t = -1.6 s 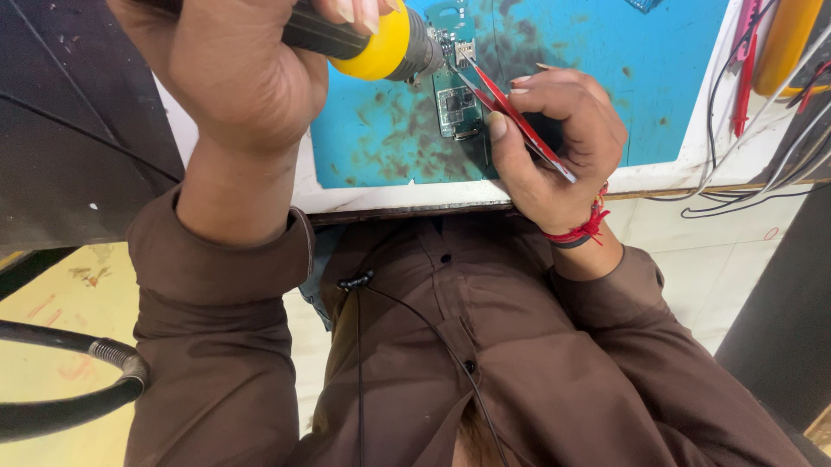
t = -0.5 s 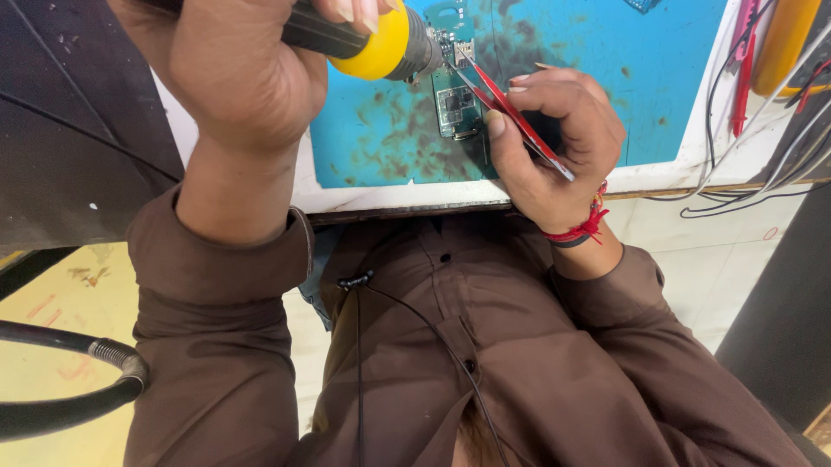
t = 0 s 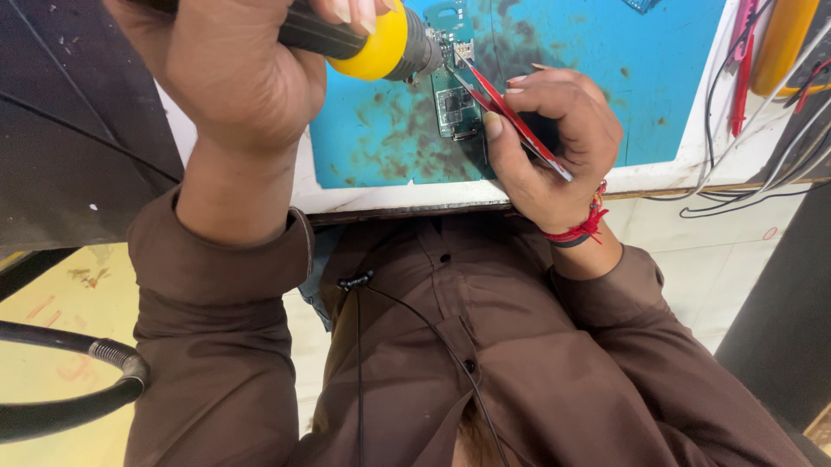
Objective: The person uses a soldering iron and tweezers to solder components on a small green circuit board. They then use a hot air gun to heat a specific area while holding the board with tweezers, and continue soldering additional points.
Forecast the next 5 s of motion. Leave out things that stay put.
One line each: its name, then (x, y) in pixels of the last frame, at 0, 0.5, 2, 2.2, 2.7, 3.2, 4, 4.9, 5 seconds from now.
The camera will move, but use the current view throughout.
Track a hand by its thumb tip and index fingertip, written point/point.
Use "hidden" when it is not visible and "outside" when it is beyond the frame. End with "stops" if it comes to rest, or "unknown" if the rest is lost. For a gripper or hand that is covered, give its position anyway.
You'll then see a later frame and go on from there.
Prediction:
red-handled metal tweezers: (512, 118) (519, 114) (530, 109) (533, 98) (529, 97) (510, 139) (516, 125) (526, 136) (523, 133)
right hand: (495, 115)/(515, 102) (512, 111)/(531, 96) (529, 108)/(537, 97) (533, 108)/(540, 80) (523, 102)/(531, 85) (492, 137)/(513, 119) (503, 127)/(531, 112) (510, 132)/(536, 122) (506, 134)/(534, 122)

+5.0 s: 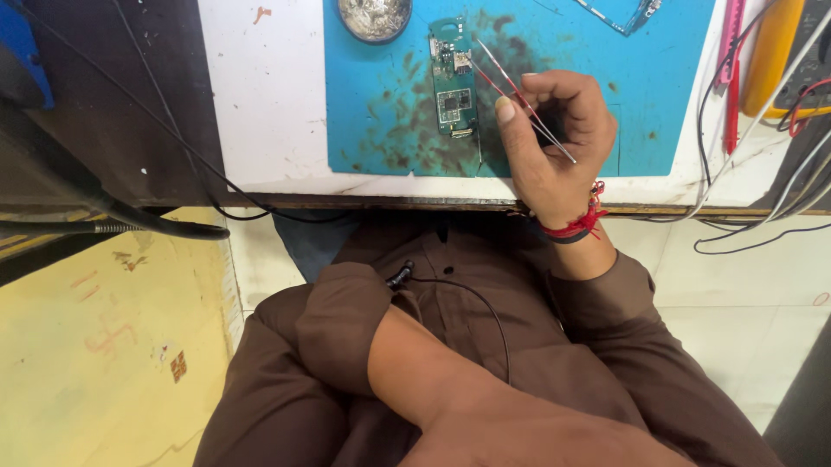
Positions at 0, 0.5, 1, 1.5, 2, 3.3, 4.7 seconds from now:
red-handled metal tweezers: (522, 101) (512, 118) (412, 169) (268, 304) (302, 137) (382, 51) (384, 51)
gray soldering iron: hidden hidden hidden hidden (666, 29) (528, 134) (529, 132)
left hand: outside (472, 154)/(503, 108) (410, 166)/(406, 141) (323, 272)/(277, 261) (345, 132)/(312, 114) (418, 38)/(401, 35) (419, 39)/(401, 37)
right hand: (507, 102)/(532, 91) (497, 128)/(516, 114) (453, 167)/(455, 122) unknown

